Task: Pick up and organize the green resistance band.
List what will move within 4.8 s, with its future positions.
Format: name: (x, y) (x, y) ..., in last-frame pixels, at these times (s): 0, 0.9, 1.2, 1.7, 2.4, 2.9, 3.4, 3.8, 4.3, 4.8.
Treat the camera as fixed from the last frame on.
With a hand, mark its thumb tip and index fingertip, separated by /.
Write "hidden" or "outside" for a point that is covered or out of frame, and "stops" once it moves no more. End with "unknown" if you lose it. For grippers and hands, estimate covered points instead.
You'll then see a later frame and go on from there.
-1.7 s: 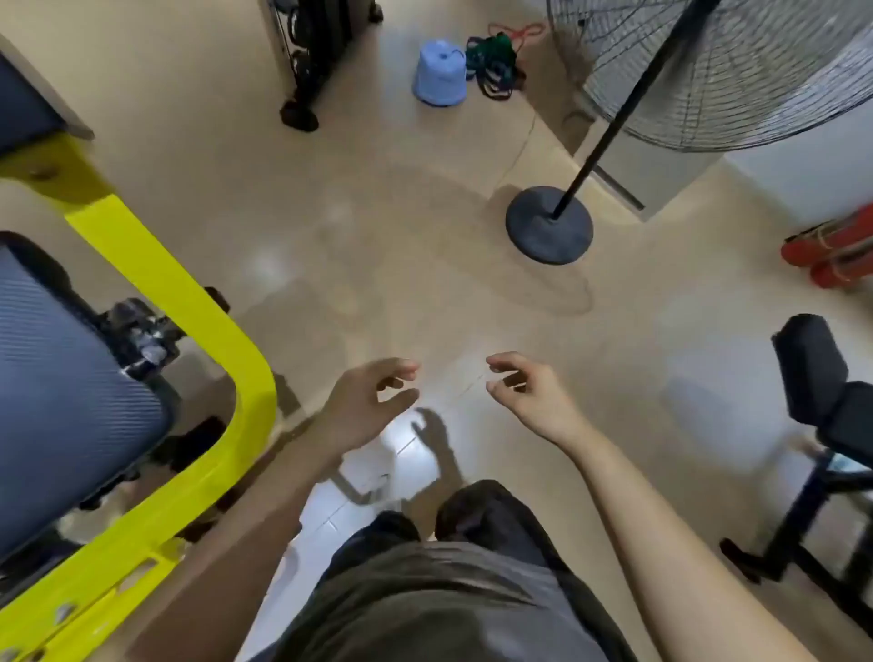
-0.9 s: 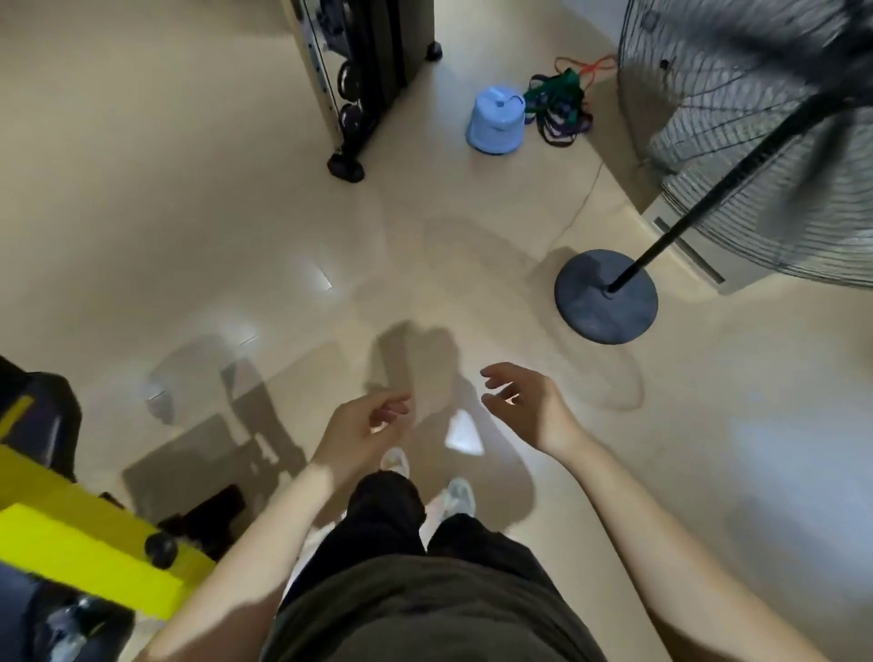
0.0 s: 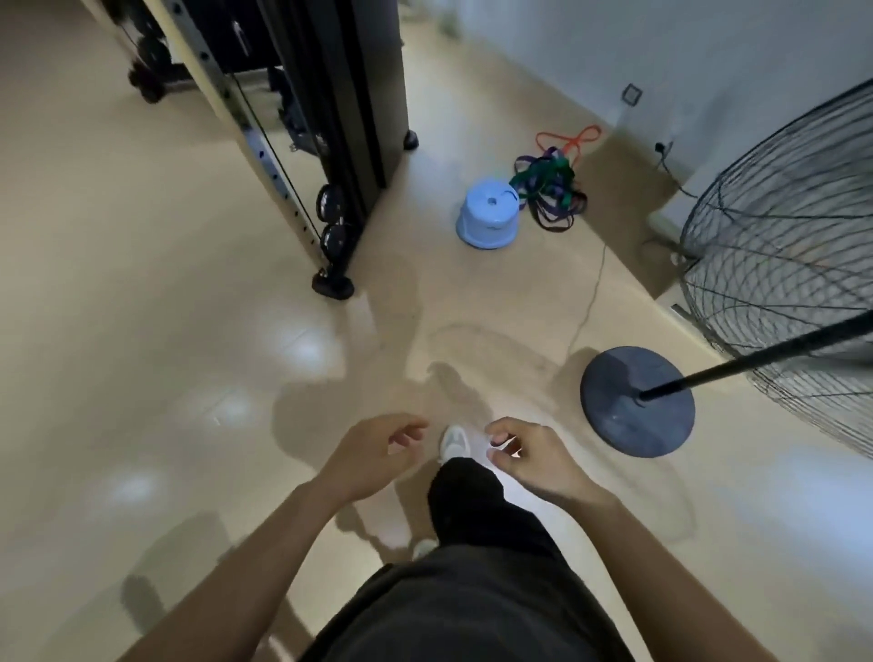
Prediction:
green resistance band: (546, 177) (546, 177) (546, 177) (546, 177) (546, 177) (546, 177) (552, 169) (564, 130) (586, 74) (596, 92)
left hand: (419, 449)/(429, 425) (405, 130)/(416, 126) (452, 75)/(462, 74) (515, 5)/(524, 8) (594, 5)/(597, 12) (561, 140)/(561, 142) (558, 151)/(557, 152) (576, 97)/(577, 99) (614, 27)/(618, 23) (610, 61)/(616, 58)
right hand: (493, 454)/(485, 439) (458, 142)/(458, 138) (503, 95)/(503, 95) (566, 26)/(566, 30) (620, 36)/(619, 38) (573, 148)/(579, 145) (565, 156)/(567, 157) (585, 110)/(588, 115) (619, 39)/(626, 34) (616, 70)/(625, 64)

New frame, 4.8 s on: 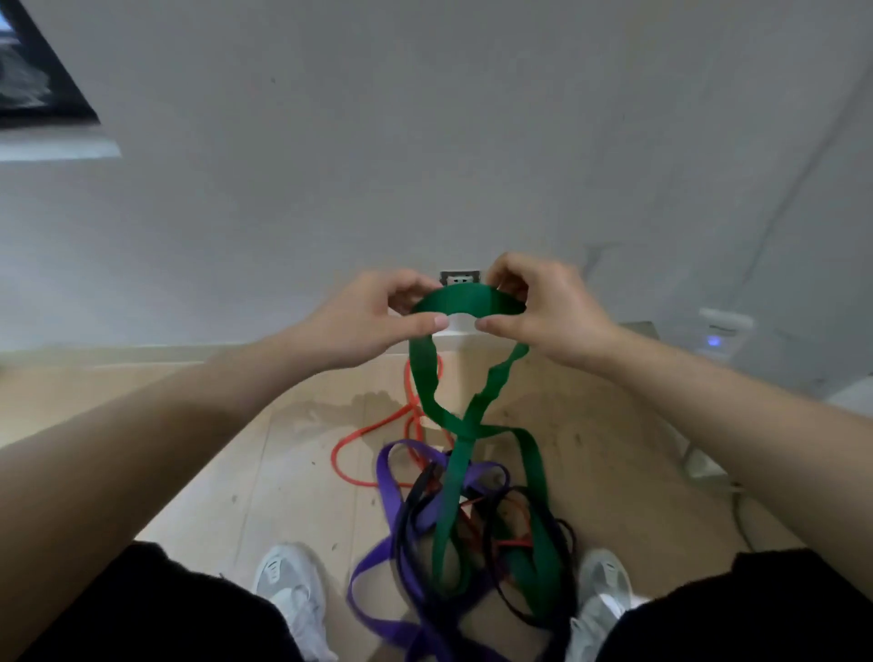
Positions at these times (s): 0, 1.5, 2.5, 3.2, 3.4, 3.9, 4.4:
green resistance band: (464, 410) (419, 417) (486, 383) (481, 358) (478, 355) (488, 374) (463, 385)
left hand: (444, 320)/(451, 297) (400, 257)/(389, 246) (391, 322)/(410, 246) (309, 260)/(303, 245) (328, 309)/(321, 286) (407, 361)/(411, 327) (381, 310)/(391, 290)
right hand: (475, 325)/(488, 295) (417, 317)/(397, 274) (392, 330)/(406, 339) (426, 335)/(438, 321) (435, 323)/(451, 308) (429, 354)/(439, 345) (430, 390)/(424, 374)

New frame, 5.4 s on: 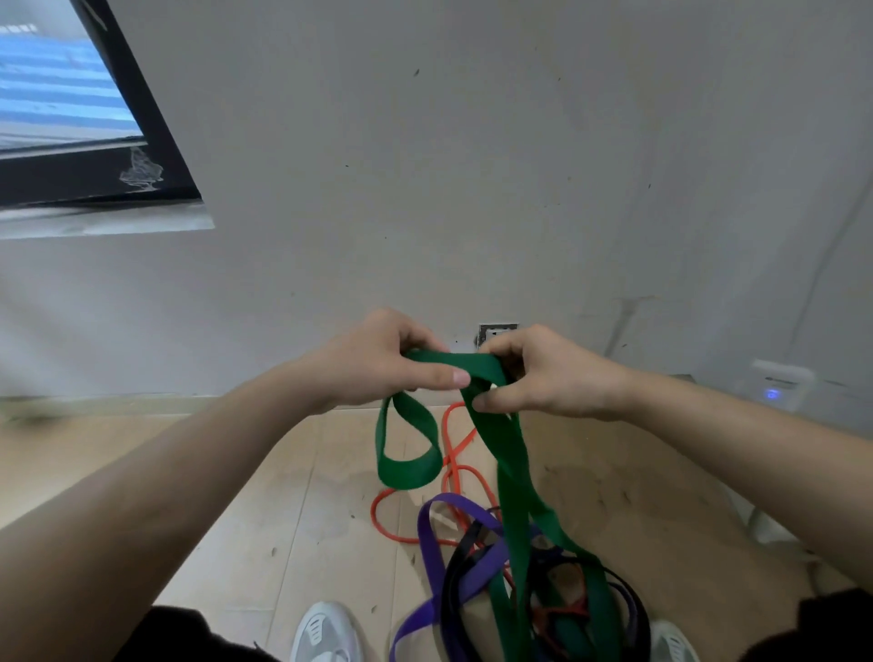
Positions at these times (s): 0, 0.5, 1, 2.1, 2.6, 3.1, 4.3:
green resistance band: (498, 423) (502, 367) (557, 308) (493, 347) (543, 303) (512, 372) (505, 286)
left hand: (473, 376)/(459, 374) (433, 287)/(430, 268) (458, 282)/(460, 268) (451, 239)/(458, 230) (461, 296)/(456, 275) (503, 281)/(499, 269) (385, 254)/(393, 258)
right hand: (473, 398)/(477, 387) (476, 363)/(472, 358) (512, 259)/(515, 252) (480, 347)/(463, 328) (522, 251)/(526, 227) (513, 355)/(497, 326) (517, 304)/(524, 261)

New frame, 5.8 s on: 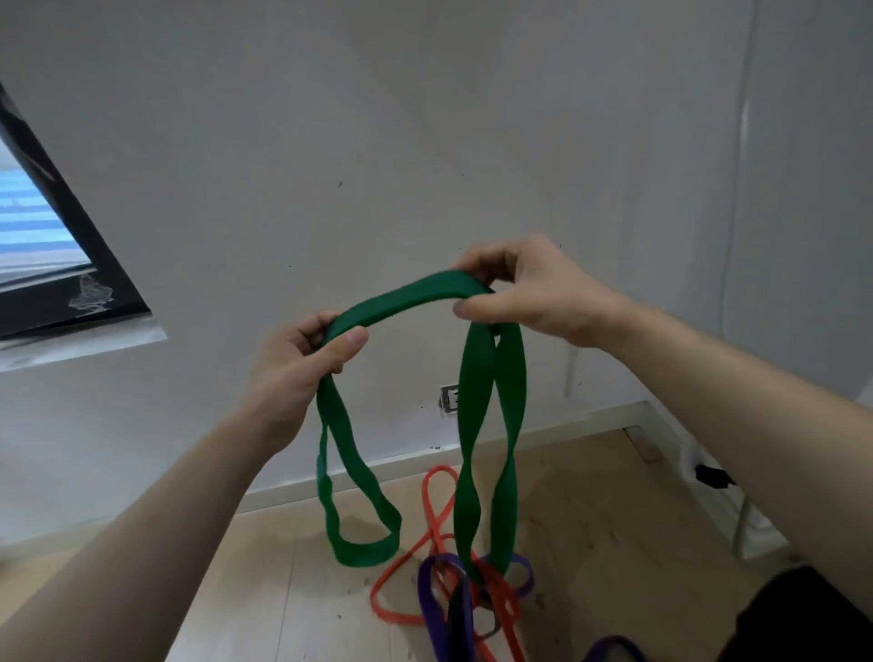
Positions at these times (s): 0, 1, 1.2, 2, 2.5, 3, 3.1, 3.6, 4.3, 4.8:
green resistance band: (464, 348) (437, 474) (412, 471) (404, 492) (398, 487) (402, 490) (404, 489) (388, 492) (383, 517) (368, 601)
orange resistance band: (436, 560) (436, 560) (436, 560) (493, 572) (505, 520) (462, 541) (450, 546) (433, 549) (459, 593) (468, 642)
left hand: (363, 331)/(367, 328) (431, 401)/(403, 401) (403, 381)/(378, 387) (393, 405)/(367, 409) (388, 415)/(357, 421) (400, 407)/(367, 420) (402, 413)/(374, 424) (387, 396)/(363, 414) (374, 459)/(367, 445) (353, 584)/(355, 559)
right hand: (457, 307)/(448, 293) (469, 463)/(461, 391) (546, 582)/(549, 521) (509, 563)/(508, 562) (491, 412)/(490, 421) (474, 448)/(475, 435) (468, 461)/(469, 443) (434, 495)/(425, 484) (465, 597)/(483, 599) (490, 599)/(494, 598)

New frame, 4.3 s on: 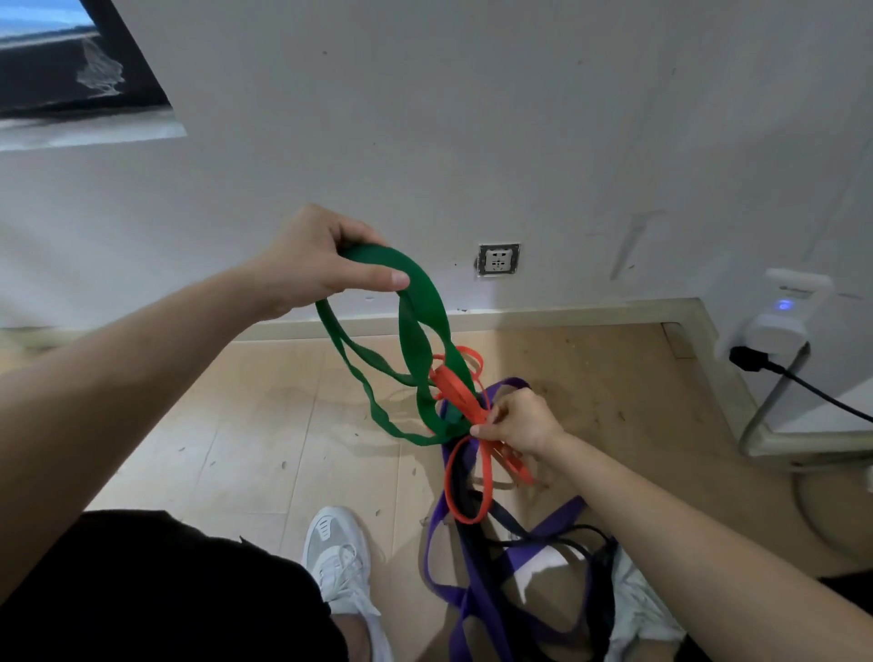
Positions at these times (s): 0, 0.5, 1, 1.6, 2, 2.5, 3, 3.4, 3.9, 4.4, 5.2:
green resistance band: (412, 341) (388, 415) (372, 431) (370, 425) (380, 427) (402, 412) (406, 438) (406, 436) (400, 427) (411, 388) (477, 271)
orange resistance band: (475, 426) (472, 469) (463, 464) (465, 426) (499, 385) (507, 430) (498, 444) (507, 422) (542, 346) (560, 449) (560, 449)
left hand: (410, 278)/(402, 268) (375, 397)/(379, 379) (350, 452)/(359, 429) (351, 433)/(341, 418) (353, 424)/(336, 410) (356, 416)/(349, 395) (351, 443)/(353, 417) (362, 432)/(361, 412) (371, 412)/(360, 391) (408, 331)/(397, 318) (448, 169)/(458, 172)
right hand: (475, 436)/(491, 440) (495, 443)/(499, 443) (440, 419)/(428, 403) (468, 351)/(463, 347) (561, 318)/(568, 307) (551, 413)/(557, 413) (513, 439)/(504, 434) (515, 407)/(518, 412) (541, 274)/(549, 287) (542, 395)/(550, 382) (504, 216)/(489, 190)

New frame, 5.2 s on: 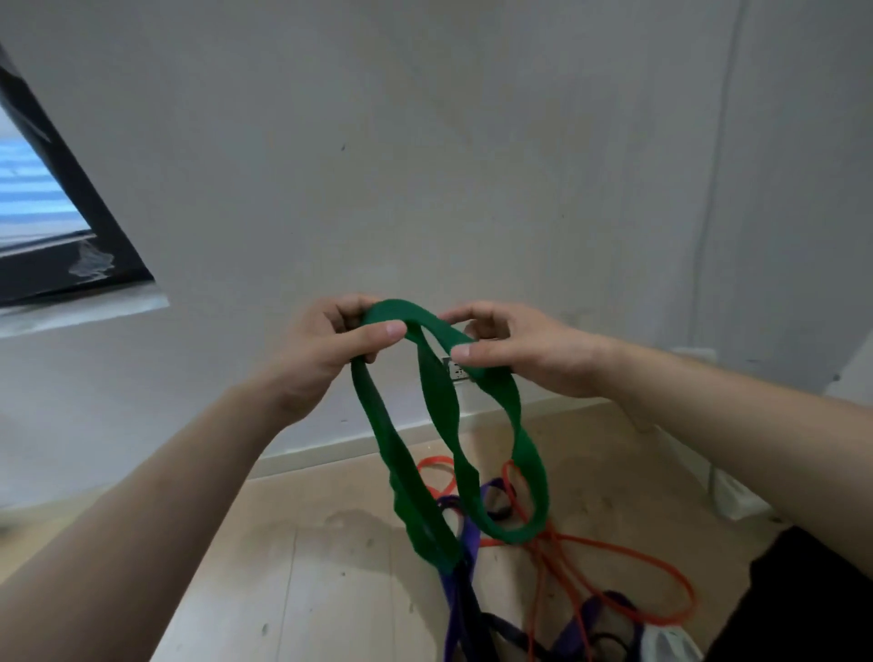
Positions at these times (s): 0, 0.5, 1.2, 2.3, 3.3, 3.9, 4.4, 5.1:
green resistance band: (436, 403) (434, 417) (447, 405) (428, 408) (415, 448) (389, 443) (366, 405) (384, 413)
left hand: (401, 334)/(410, 328) (402, 330)/(404, 325) (443, 337)/(438, 314) (371, 300)/(389, 282) (440, 411)/(435, 368) (391, 320)/(380, 310) (359, 291)/(344, 288) (353, 304)/(347, 307)
right hand: (451, 356)/(437, 333) (445, 364)/(446, 346) (464, 407)/(453, 371) (446, 337)/(423, 358) (424, 375)/(422, 362) (449, 415)/(453, 413) (468, 364)/(468, 375) (514, 350)/(508, 353)

